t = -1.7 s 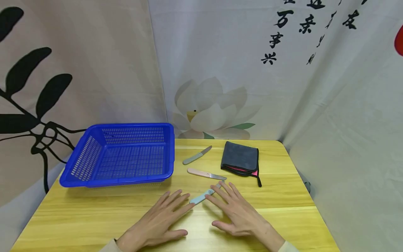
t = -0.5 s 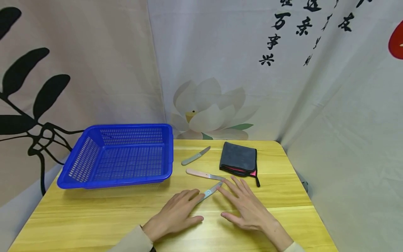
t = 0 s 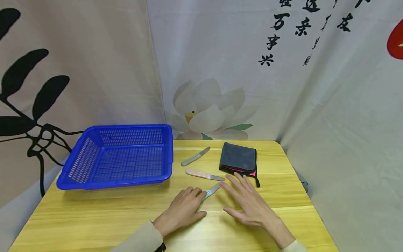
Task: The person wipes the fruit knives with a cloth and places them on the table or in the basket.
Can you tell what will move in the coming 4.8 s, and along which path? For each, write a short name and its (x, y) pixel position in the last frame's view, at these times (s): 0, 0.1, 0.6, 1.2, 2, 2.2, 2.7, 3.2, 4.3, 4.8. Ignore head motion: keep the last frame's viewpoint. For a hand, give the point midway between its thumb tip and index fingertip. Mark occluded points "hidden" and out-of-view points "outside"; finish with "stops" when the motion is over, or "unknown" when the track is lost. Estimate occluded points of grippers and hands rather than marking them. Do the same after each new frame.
light blue-handled fruit knife: (207, 194) (207, 194) (208, 195) (205, 196) (192, 194) (190, 194) (188, 194) (187, 193) (178, 187) (180, 181)
dark grey folded cloth: (239, 159) (239, 159) (239, 159) (239, 159) (239, 159) (239, 159) (236, 158) (235, 156) (236, 156) (225, 165)
left hand: (202, 203) (202, 203) (200, 198) (196, 198) (181, 198) (180, 198) (179, 200) (180, 200) (174, 193) (175, 185)
right hand: (219, 195) (219, 193) (222, 184) unknown

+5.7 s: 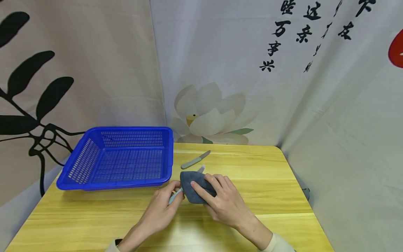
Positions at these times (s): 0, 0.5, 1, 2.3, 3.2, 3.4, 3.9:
light blue-handled fruit knife: (179, 192) (184, 189) (187, 187) (180, 191) (182, 191) stops
dark grey folded cloth: (197, 188) (202, 183) (207, 178) (195, 187) (198, 184) (200, 181) (207, 175)
right hand: (193, 192) (198, 186) (202, 180) (193, 189) (195, 186) (197, 183) (204, 178)

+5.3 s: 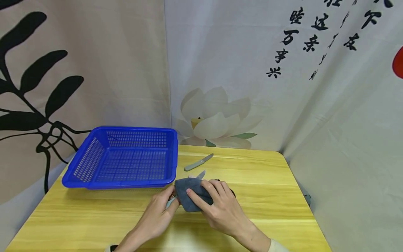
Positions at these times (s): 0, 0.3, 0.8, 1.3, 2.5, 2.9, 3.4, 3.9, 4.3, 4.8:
light blue-handled fruit knife: (171, 201) (177, 196) (186, 192) (186, 194) (183, 195) (177, 200) (187, 194) stops
dark grey folded cloth: (192, 194) (195, 191) (206, 184) (214, 179) (201, 192) (196, 193) (207, 185) (215, 178) (219, 176) (227, 172)
left hand: (181, 192) (179, 195) (181, 196) stops
right hand: (190, 195) (193, 193) (203, 186) (210, 181) (198, 194) (194, 196) (204, 187) (210, 181) (214, 178) (222, 174)

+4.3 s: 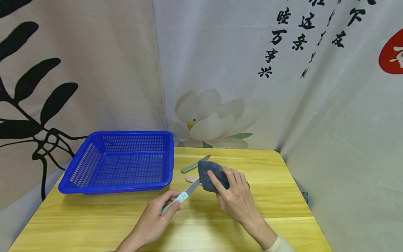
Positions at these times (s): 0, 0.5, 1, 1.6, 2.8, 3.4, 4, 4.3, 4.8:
light blue-handled fruit knife: (184, 195) (184, 195) (182, 195) (182, 197) (183, 197) (183, 198) (179, 194) (177, 191) (177, 189)
dark grey folded cloth: (213, 176) (221, 172) (200, 190) (199, 189) (209, 179) (214, 176) (223, 175) (222, 175) (216, 178)
left hand: (179, 201) (178, 199) (178, 199) (178, 201) (177, 202) (177, 203) (173, 198) (168, 195) (167, 195)
right hand: (209, 178) (217, 174) (197, 192) (196, 191) (205, 181) (210, 178) (219, 179) (218, 179) (212, 181)

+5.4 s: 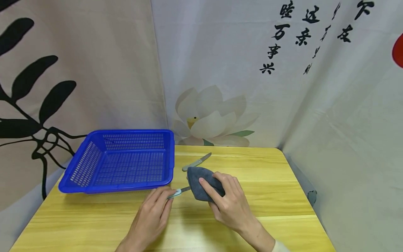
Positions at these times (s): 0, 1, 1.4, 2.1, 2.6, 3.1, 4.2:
dark grey folded cloth: (205, 183) (195, 192) (195, 192) (201, 189) (205, 185) (214, 179) (199, 190)
right hand: (203, 186) (192, 195) (193, 195) (198, 192) (202, 188) (210, 183) (197, 194)

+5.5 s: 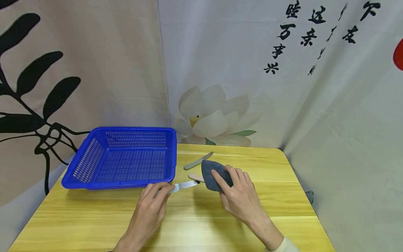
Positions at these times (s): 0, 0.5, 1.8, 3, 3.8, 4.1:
dark grey folded cloth: (217, 176) (205, 182) (200, 187) (211, 181) (204, 188) (204, 189)
right hand: (213, 179) (203, 185) (197, 191) (207, 187) (201, 192) (200, 193)

